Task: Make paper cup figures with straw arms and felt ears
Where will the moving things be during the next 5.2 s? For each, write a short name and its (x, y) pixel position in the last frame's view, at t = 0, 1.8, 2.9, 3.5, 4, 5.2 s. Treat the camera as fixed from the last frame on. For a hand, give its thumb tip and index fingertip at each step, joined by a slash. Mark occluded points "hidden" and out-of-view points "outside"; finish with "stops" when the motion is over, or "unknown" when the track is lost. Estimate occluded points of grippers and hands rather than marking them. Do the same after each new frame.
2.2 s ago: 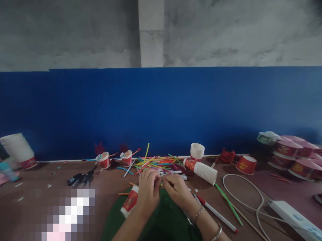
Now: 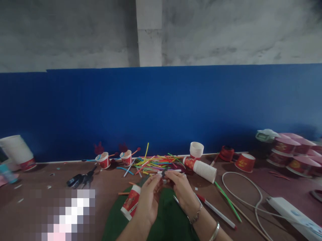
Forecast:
red paper cup figure with straw arms and felt head: (131, 202) (131, 202) (131, 202) (131, 202) (136, 206) (154, 208)
left hand: (162, 176)/(160, 176) (164, 177)/(161, 180) (157, 175)/(159, 181) (161, 179)/(165, 182) (151, 173)/(152, 178) (156, 178)/(154, 174)
right hand: (164, 173)/(165, 175) (161, 176)/(162, 176) (165, 175)/(164, 175) (163, 180)/(163, 187) (170, 184)/(171, 193) (162, 170)/(163, 173)

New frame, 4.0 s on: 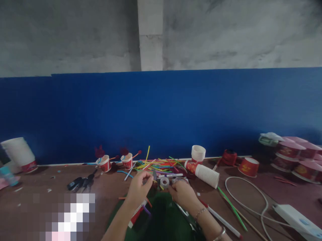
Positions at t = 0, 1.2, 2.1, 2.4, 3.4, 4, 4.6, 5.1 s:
red paper cup figure with straw arms and felt head: (137, 212) (155, 214) (163, 215) (163, 216) (140, 217) (124, 214) (120, 212) (120, 212)
left hand: (152, 177)/(153, 182) (158, 182)/(155, 178) (160, 183)/(157, 180) (161, 182)/(159, 180) (145, 179)/(143, 182) (132, 183)/(134, 174) unknown
right hand: (172, 189)/(172, 199) (163, 174)/(164, 177) (162, 176)/(163, 177) (163, 180)/(162, 172) (167, 185)/(167, 192) (155, 219)/(151, 214) (180, 190)/(179, 193) (173, 188)/(169, 186)

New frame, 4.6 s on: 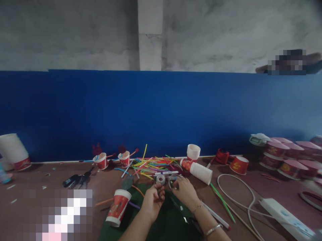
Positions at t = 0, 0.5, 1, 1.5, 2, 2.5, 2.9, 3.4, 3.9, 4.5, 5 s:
right hand: (175, 186)/(174, 189) (168, 184)/(164, 182) (169, 187)/(165, 186) (169, 188)/(164, 187) (168, 190)/(163, 190) (169, 182)/(166, 186) (170, 183)/(168, 182) (164, 193)/(162, 196) (165, 199)/(161, 201) (168, 192)/(168, 185) (169, 188)/(167, 190)

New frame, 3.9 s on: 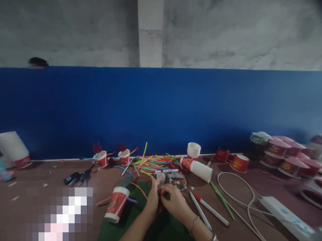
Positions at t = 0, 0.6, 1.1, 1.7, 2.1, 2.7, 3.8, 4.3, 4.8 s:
red paper cup figure with straw arms and felt head: (117, 204) (117, 204) (117, 204) (117, 204) (117, 204) (117, 204) (117, 204) (117, 204) (125, 196)
left hand: (154, 176)/(163, 175) (167, 184)/(165, 191) (165, 186)/(164, 190) (167, 186)/(165, 192) (166, 185)/(164, 191) (164, 185)/(164, 189) (162, 188)/(168, 188) (157, 184)/(160, 176) unknown
right hand: (165, 198)/(161, 199) (168, 191)/(169, 184) (169, 186)/(168, 188) (168, 186)/(169, 191) (167, 185)/(167, 190) (168, 185)/(165, 188) (172, 179)/(171, 187) (169, 180)/(170, 187) (162, 191)/(166, 190)

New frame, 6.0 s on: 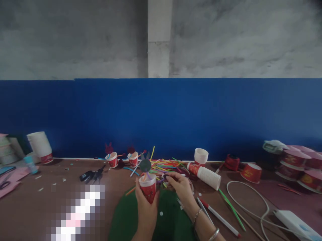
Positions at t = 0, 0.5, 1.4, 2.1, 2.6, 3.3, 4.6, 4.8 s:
small dark felt scrap: (165, 177) (160, 187) (164, 174) (163, 173) (162, 174) (164, 174) (163, 177) (163, 177)
right hand: (165, 176)/(165, 176) (162, 186)/(161, 187) (164, 175)/(164, 175) (163, 174)/(162, 170) (161, 175)/(161, 173) (164, 177)/(162, 175) (165, 179)/(163, 177) (165, 180)/(163, 178)

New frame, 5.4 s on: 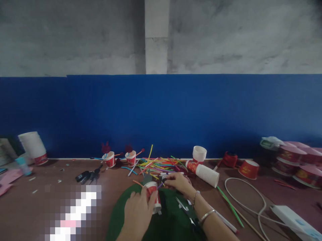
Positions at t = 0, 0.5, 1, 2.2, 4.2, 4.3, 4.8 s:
red paper cup figure with straw arms and felt head: (153, 197) (158, 208) (159, 210) (154, 189) (155, 195) (158, 198) (160, 198)
small dark felt ear: hidden hidden hidden hidden (161, 161) (167, 164) (176, 175)
left hand: (152, 192)/(148, 188) (163, 189)/(165, 193) (163, 189)/(165, 192) (158, 197)/(155, 197) (161, 198)/(156, 188) (164, 204)/(159, 189) (165, 211)/(159, 186)

